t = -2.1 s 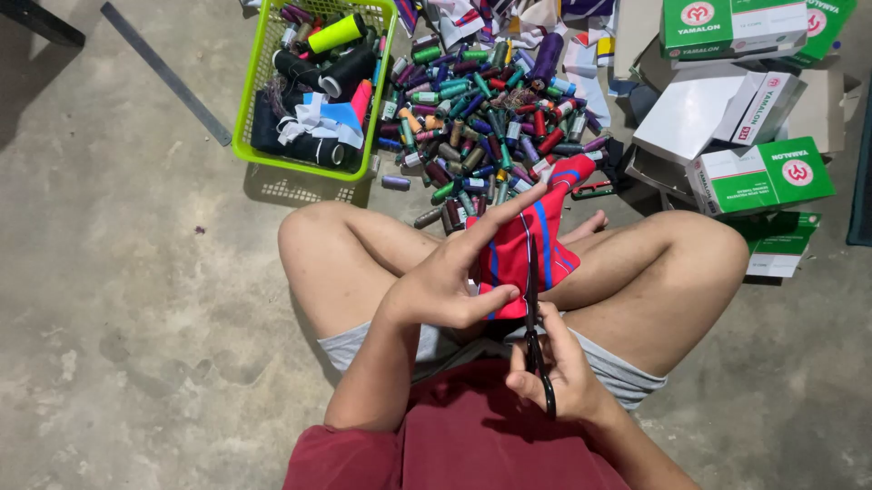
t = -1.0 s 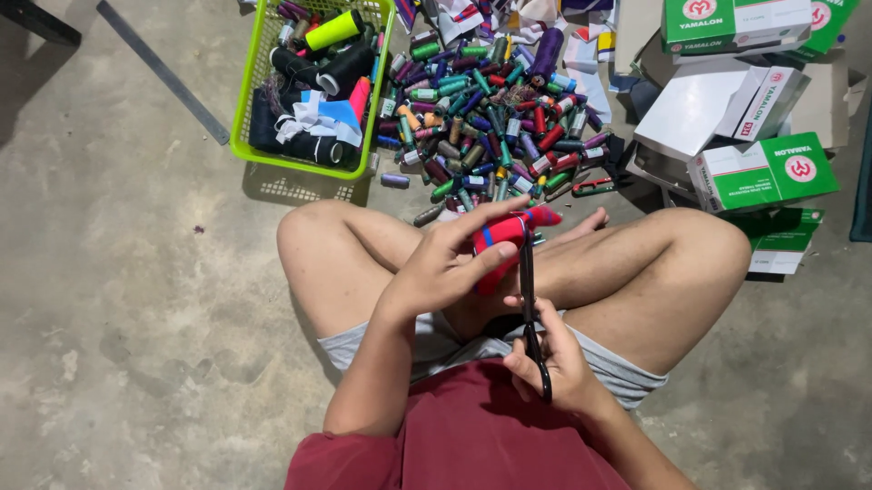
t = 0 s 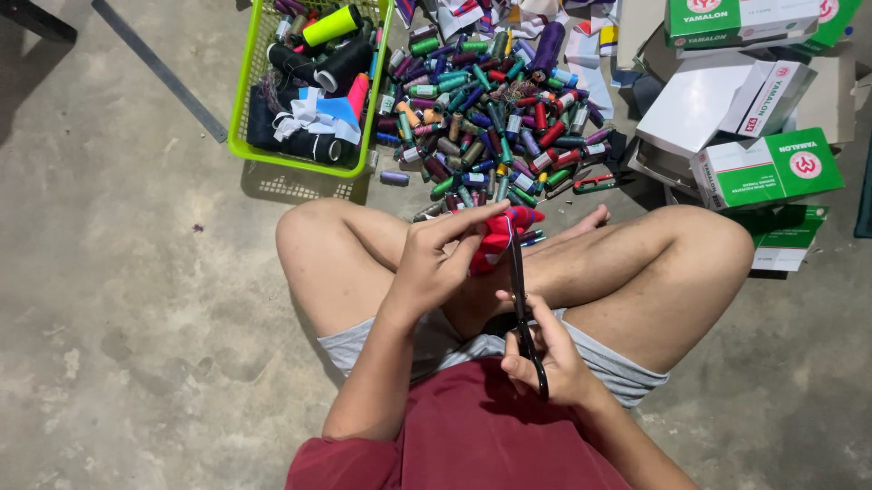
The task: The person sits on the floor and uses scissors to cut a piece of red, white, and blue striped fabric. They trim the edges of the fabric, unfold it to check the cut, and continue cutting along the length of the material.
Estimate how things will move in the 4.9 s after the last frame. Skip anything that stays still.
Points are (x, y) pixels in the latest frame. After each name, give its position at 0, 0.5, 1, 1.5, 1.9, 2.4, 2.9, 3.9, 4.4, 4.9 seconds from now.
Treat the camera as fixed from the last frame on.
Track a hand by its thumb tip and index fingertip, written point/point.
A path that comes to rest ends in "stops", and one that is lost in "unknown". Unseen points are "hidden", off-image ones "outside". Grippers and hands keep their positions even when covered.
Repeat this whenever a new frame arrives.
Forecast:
black scissors: (522, 313) (521, 316) (520, 316) (524, 317) (525, 317) (522, 315) (517, 331) (528, 322) (522, 325) (529, 331)
red, white and blue striped fabric: (500, 231) (492, 236) (498, 240) (507, 237) (509, 236) (506, 238) (502, 236) (513, 242) (509, 237) (519, 245)
left hand: (474, 235)/(505, 205) (505, 244)/(507, 212) (506, 254)/(511, 204) (517, 273)/(515, 200) (519, 276)/(519, 198) (517, 280)/(520, 201) (509, 278)/(512, 196) (518, 298)/(527, 201) (515, 293)/(525, 200) (517, 306)/(532, 208)
right hand: (500, 362)/(500, 296) (500, 368)/(498, 301) (500, 370)/(497, 301) (502, 371)/(501, 305) (499, 363)/(503, 310) (495, 358)/(503, 317) (496, 385)/(499, 317) (501, 369)/(508, 309) (495, 373)/(506, 315) (509, 384)/(511, 316)

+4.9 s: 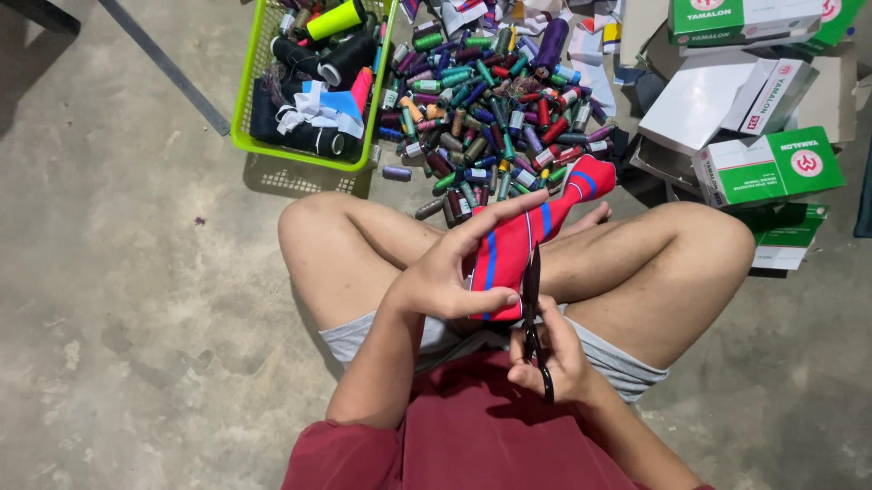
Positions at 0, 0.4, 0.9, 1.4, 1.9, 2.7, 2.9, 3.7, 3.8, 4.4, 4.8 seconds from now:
black scissors: (530, 323) (530, 319) (527, 315) (528, 329) (574, 312) (614, 192) (628, 192) (784, 91) (798, 79) (724, 153) (679, 205)
red, white and blue striped fabric: (522, 234) (523, 232) (521, 231) (517, 230) (510, 229) (511, 239) (521, 246) (587, 167) (592, 163) (558, 220) (549, 226)
left hand: (520, 295)/(536, 197) (522, 298)/(538, 199) (519, 297)/(534, 200) (515, 296)/(533, 200) (516, 259)/(526, 197) (475, 199)/(489, 178) (481, 201)/(502, 189) (502, 141)/(548, 123) (509, 135)/(555, 114) (534, 212)/(549, 150) (526, 184)/(541, 165)
right hand: (510, 375)/(512, 308) (503, 365)/(510, 315) (499, 355)/(505, 306) (503, 381)/(511, 307) (525, 340)/(565, 275) (557, 227)/(602, 181) (563, 224)/(609, 182) (697, 103)/(791, 44) (710, 92)/(806, 30) (624, 188)/(698, 138) (588, 236)/(656, 190)

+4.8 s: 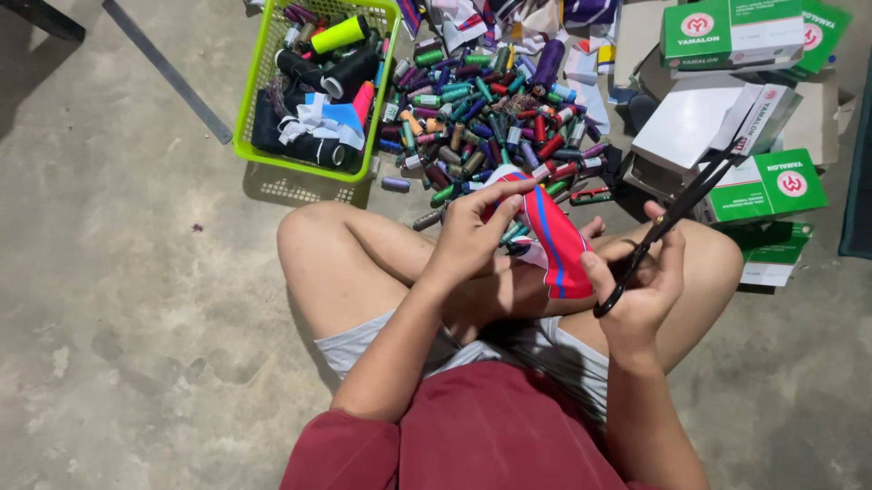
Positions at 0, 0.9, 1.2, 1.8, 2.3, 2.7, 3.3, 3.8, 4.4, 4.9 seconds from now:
black scissors: (670, 220) (547, 325) (545, 326) (547, 328) (546, 336) (547, 340) (549, 335) (547, 331) (530, 318) (584, 188)
red, white and blue striped fabric: (545, 238) (534, 202) (534, 209) (544, 242) (540, 249) (545, 256) (545, 255) (544, 254) (522, 213) (512, 230)
left hand: (523, 197)/(538, 179) (527, 222)/(550, 156) (532, 238)/(553, 162) (548, 278)/(564, 198) (547, 292)/(568, 211) (547, 302)/(564, 211) (545, 301)/(563, 210) (544, 297)/(562, 210) (503, 196)/(525, 175) (508, 217)/(533, 183)
right hand: (583, 249)/(648, 206) (538, 379)/(521, 309) (530, 379)/(517, 308) (518, 394)/(521, 313) (515, 403)/(521, 321) (513, 403)/(521, 332) (510, 392)/(520, 328) (509, 386)/(521, 333) (506, 373)/(505, 299) (533, 217)/(569, 172)

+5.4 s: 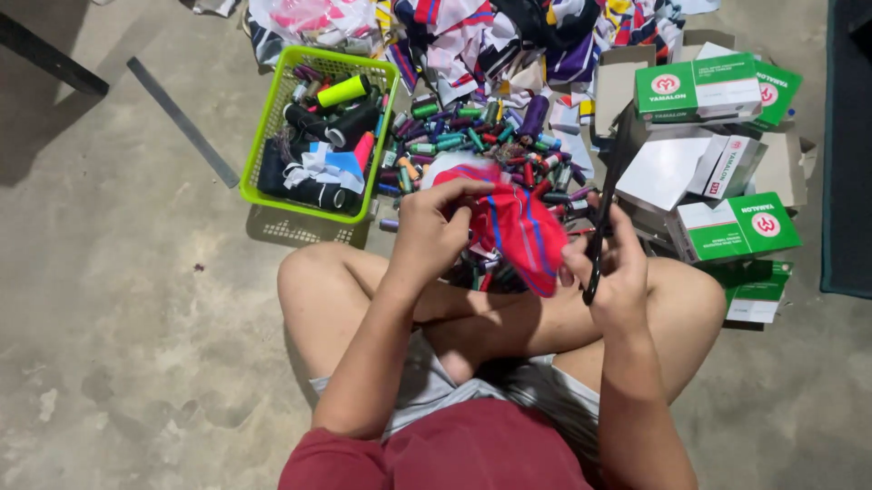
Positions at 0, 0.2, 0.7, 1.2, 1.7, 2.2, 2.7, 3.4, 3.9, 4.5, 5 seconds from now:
black scissors: (606, 204) (605, 243) (529, 340) (530, 344) (533, 346) (532, 349) (529, 347) (523, 345) (525, 353) stops
red, white and blue striped fabric: (512, 226) (495, 229) (497, 235) (509, 244) (517, 263) (516, 267) (514, 268) (495, 246) (495, 249) (504, 261) (509, 269)
left hand: (467, 211)/(498, 190) (475, 216)/(506, 199) (498, 256)/(503, 204) (512, 273)/(517, 207) (524, 293)/(533, 223) (524, 298)/(532, 226) (524, 303)/(532, 228) (503, 255)/(520, 223) (508, 271)/(518, 217) (521, 290)/(529, 224) (525, 309)/(531, 231)
right hand: (564, 250)/(592, 197) (569, 292)/(593, 226) (534, 404)/(510, 328) (520, 400)/(504, 329) (517, 406)/(507, 324) (512, 409)/(507, 331) (509, 406)/(506, 335) (505, 406)/(504, 323) (519, 416)/(501, 336) (510, 411)/(502, 329) (510, 416)/(505, 339)

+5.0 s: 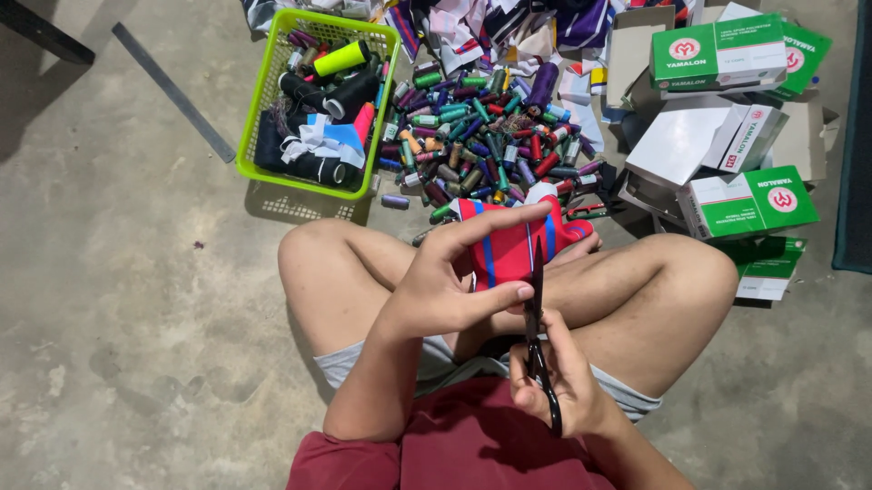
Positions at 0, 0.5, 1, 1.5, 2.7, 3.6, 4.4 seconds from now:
left hand: (534, 290)/(542, 207) (536, 291)/(543, 204) (535, 294)/(543, 206) (535, 297)/(543, 209) (522, 259)/(528, 196) (529, 284)/(534, 206) (527, 299)/(550, 216)
right hand: (516, 397)/(511, 319) (516, 398)/(513, 319) (512, 394)/(513, 314) (513, 393)/(518, 316) (517, 403)/(508, 320) (521, 407)/(507, 316) (521, 416)/(512, 333)

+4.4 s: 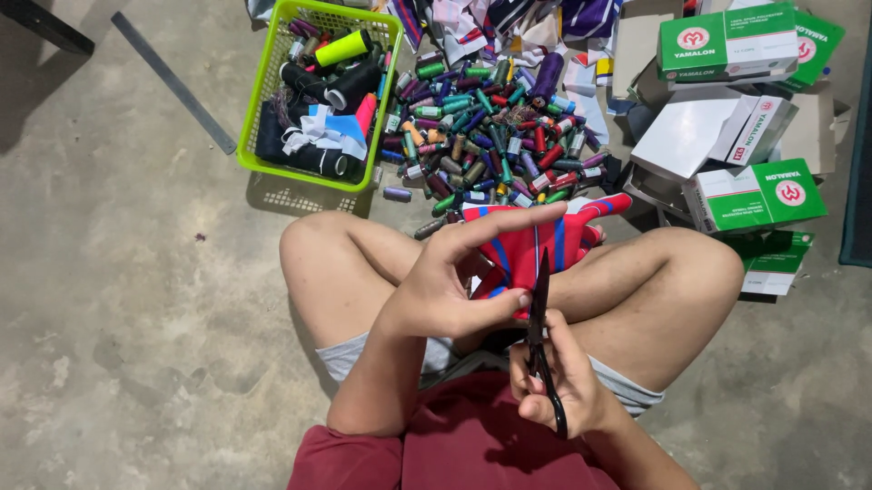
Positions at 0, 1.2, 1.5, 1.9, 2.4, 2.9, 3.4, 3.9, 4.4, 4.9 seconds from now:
red, white and blue striped fabric: (534, 250) (534, 262) (534, 263) (533, 263) (533, 262) (532, 263) (532, 263) (527, 253) (522, 245) (530, 272)
left hand: (530, 291)/(554, 207) (529, 303)/(553, 222) (527, 305)/(552, 224) (528, 306)/(554, 223) (527, 307)/(554, 221) (529, 308)/(552, 221) (528, 307)/(555, 222) (529, 280)/(544, 216) (515, 283)/(530, 201) (518, 311)/(551, 226)
right hand: (523, 409)/(514, 326) (511, 409)/(517, 347) (507, 407)/(517, 351) (507, 402)/(519, 349) (505, 402)/(520, 348) (503, 399)/(524, 356) (501, 396)/(521, 351) (515, 410)/(509, 321) (531, 421)/(511, 332) (531, 425)/(518, 337)

